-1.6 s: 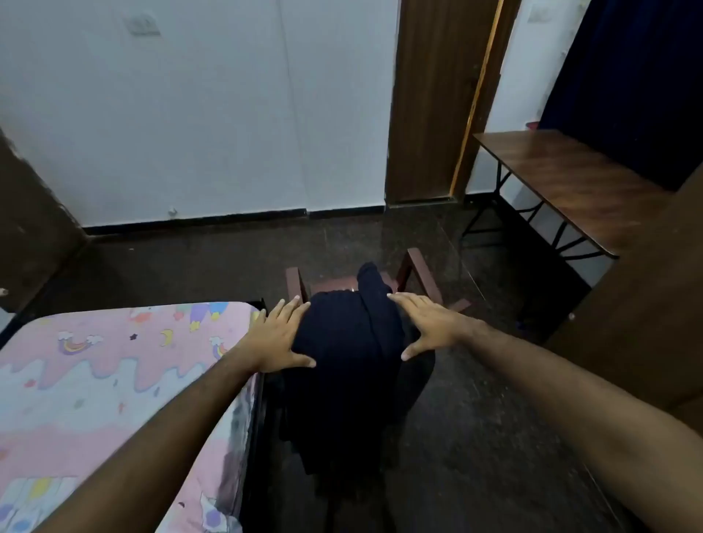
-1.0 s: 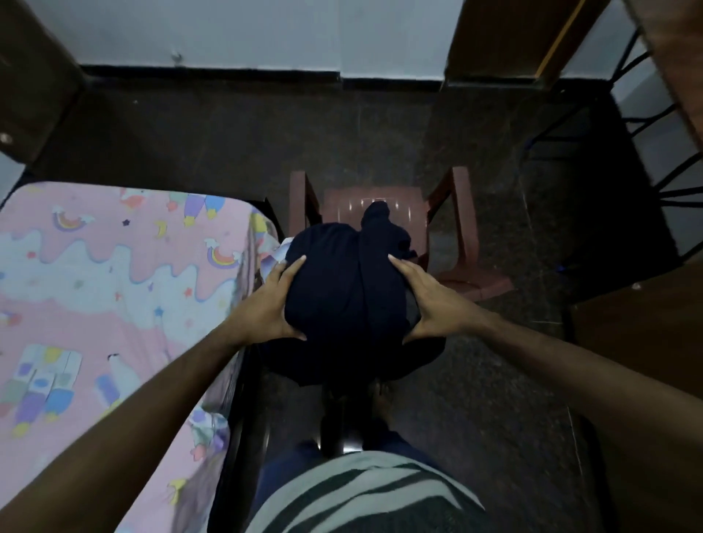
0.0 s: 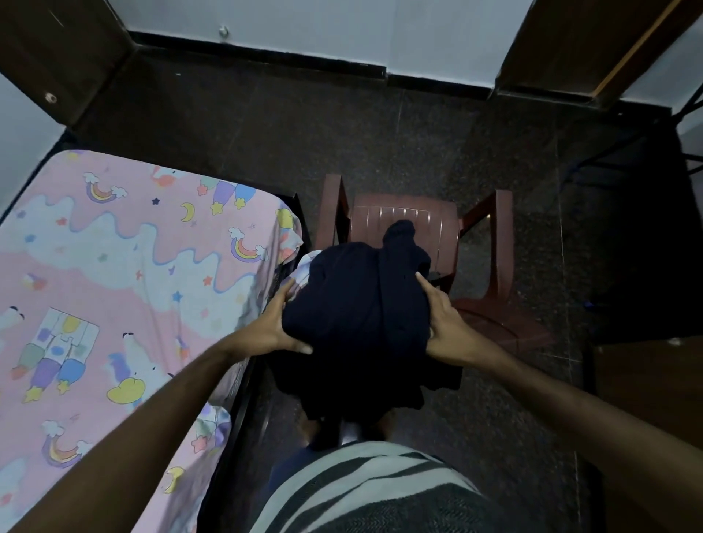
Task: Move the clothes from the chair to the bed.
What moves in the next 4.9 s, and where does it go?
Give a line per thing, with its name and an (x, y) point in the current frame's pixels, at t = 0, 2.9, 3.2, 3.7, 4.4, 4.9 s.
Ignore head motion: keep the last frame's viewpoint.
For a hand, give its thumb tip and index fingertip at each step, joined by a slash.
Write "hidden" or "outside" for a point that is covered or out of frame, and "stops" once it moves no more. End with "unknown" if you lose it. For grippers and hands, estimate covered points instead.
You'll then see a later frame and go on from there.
pile of dark clothes: (360, 313) outside outside outside outside outside
right hand: (403, 340)/(415, 271) outside unknown

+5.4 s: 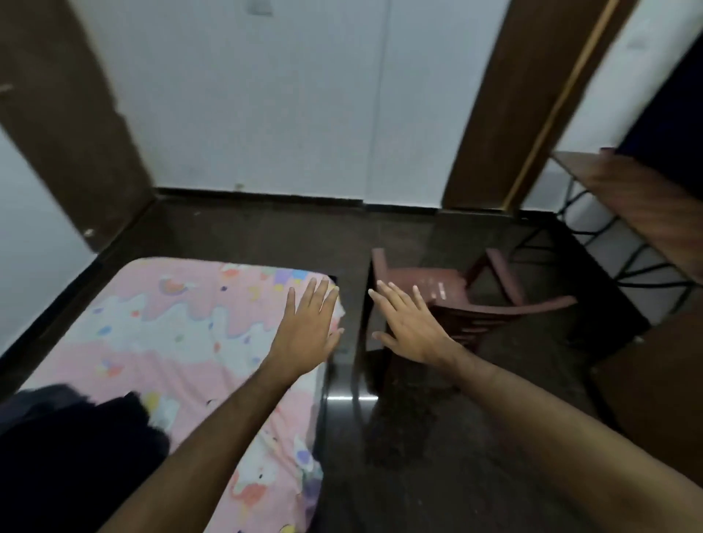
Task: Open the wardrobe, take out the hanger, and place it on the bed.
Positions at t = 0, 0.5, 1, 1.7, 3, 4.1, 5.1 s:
left hand: (338, 330)/(329, 295) (702, 364)/outside outside outside outside unknown
right hand: (375, 333)/(374, 288) outside outside outside outside unknown

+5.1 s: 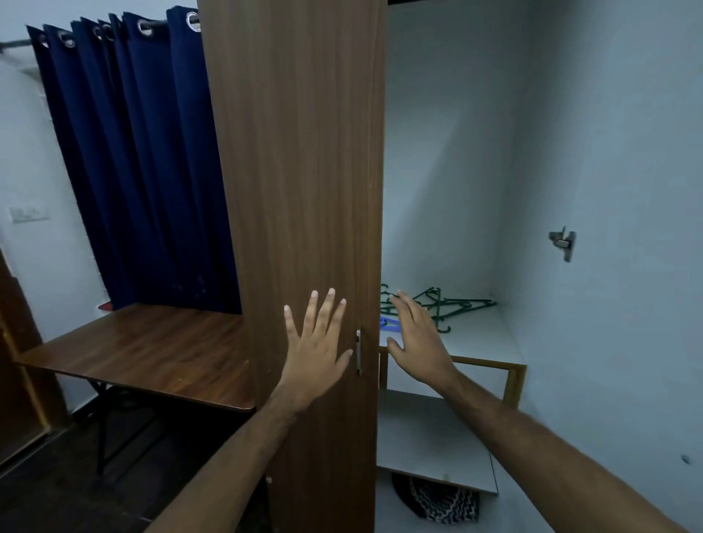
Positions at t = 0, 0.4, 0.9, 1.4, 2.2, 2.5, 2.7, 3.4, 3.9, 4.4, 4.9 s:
left wooden wardrobe door: (308, 253) (308, 253) (317, 244) (268, 268) (171, 252) (168, 250) (171, 253) (267, 264) stops
blue plastic hanger: (334, 327) (334, 327) (334, 327) (334, 327) (334, 327) (334, 327) (334, 327) (334, 327) (322, 329) (369, 257) (355, 296)
blue plastic hanger: (390, 325) (390, 325) (390, 325) (390, 325) (390, 325) (390, 325) (390, 325) (390, 325) (390, 325) (369, 315) (366, 316)
left hand: (351, 350)/(338, 302) (349, 322)/(337, 280) (353, 315)/(332, 283) (300, 334)/(271, 295) (129, 349)/(77, 301) (119, 351)/(62, 301) (122, 341)/(65, 299) (310, 332)/(313, 321) (325, 324)/(330, 315) (362, 330)/(371, 317) (346, 328)/(358, 318)
right hand: (389, 338)/(393, 296) (363, 301)/(380, 279) (363, 303)/(361, 297) (302, 352)/(292, 337) (144, 350)/(137, 279) (157, 334)/(127, 287) (166, 331)/(133, 292) (350, 330)/(341, 320) (367, 314)/(363, 315) (393, 283)/(390, 279) (402, 297)/(398, 292)

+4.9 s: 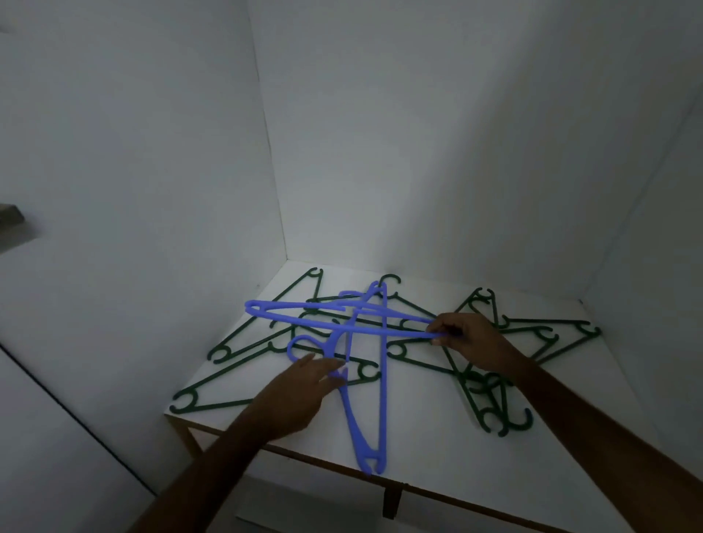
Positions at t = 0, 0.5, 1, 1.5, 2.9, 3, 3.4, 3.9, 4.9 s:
blue plastic hanger: (343, 321) (331, 389) (350, 385) (319, 330) hidden hidden hidden hidden hidden
blue plastic hanger: (360, 374) (370, 390) (364, 399) (313, 346) hidden hidden hidden hidden hidden
green plastic hanger: (269, 374) (269, 374) (273, 374) (296, 390) hidden hidden hidden hidden hidden
green plastic hanger: (280, 311) (280, 311) (280, 311) (280, 311) (280, 307) (279, 320) (286, 358) (300, 339) hidden
bunch of green and blue hangers: hidden hidden hidden hidden (376, 372) (383, 338) (376, 325) (346, 329) (344, 337)
left hand: (321, 407)/(344, 387) (278, 422)/(285, 387) (268, 405)/(273, 390) (288, 430)/(297, 425) (260, 357)/(266, 336) (271, 362)/(278, 346) (268, 365)/(257, 343) (287, 327)/(300, 324) (344, 308)/(352, 300)
right hand: (436, 345)/(429, 337) (401, 338)/(379, 332) (390, 379)/(370, 382) (343, 330)/(338, 331) (360, 391)/(358, 379) (361, 347)/(362, 346) (352, 282)/(356, 292) (315, 287)/(322, 294) (462, 353)/(463, 354)

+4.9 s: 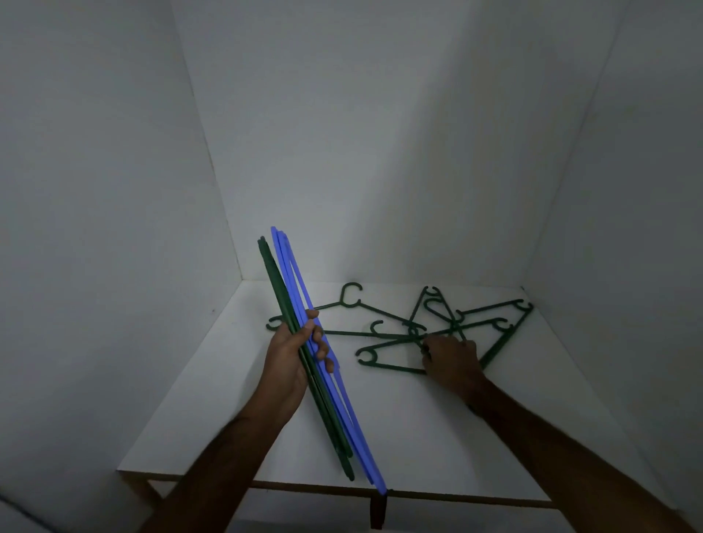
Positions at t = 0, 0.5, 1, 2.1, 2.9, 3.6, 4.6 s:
green plastic hanger: (437, 335) (399, 286) (291, 303) hidden hidden hidden hidden
green plastic hanger: (434, 352) (434, 352) (434, 352) (408, 229) (273, 296) hidden hidden
green plastic hanger: (349, 318) (349, 318) (349, 318) (349, 318) (349, 318) (360, 294) (443, 349)
bunch of green and blue hangers: (313, 352) (331, 301) (274, 327) (297, 342) (263, 351) (286, 343) (350, 354)
left hand: (310, 322)/(317, 313) (353, 311)/(359, 297) (272, 291)/(279, 285) (291, 297)/(295, 294) (268, 307)/(267, 302) (297, 298)/(295, 302) (357, 310)/(358, 309)
right hand: (428, 350)/(429, 350) (386, 245)/(375, 248) (380, 326)/(378, 322) (391, 212)/(376, 208) (363, 332)/(344, 317) (385, 303)/(361, 291) (483, 348)/(474, 349)

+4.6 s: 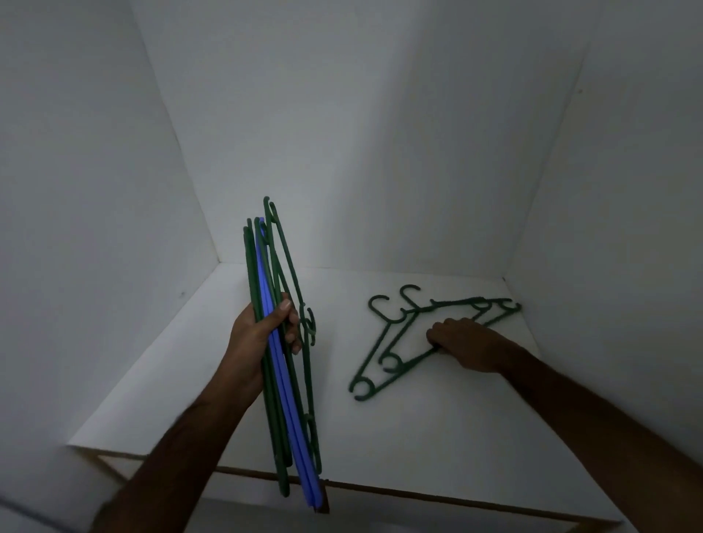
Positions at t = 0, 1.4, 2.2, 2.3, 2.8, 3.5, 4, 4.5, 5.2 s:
bunch of green and blue hangers: (280, 346) outside hidden hidden hidden hidden hidden hidden hidden
left hand: (291, 302)/(293, 300) outside unknown
right hand: (446, 342)/(437, 343) outside unknown

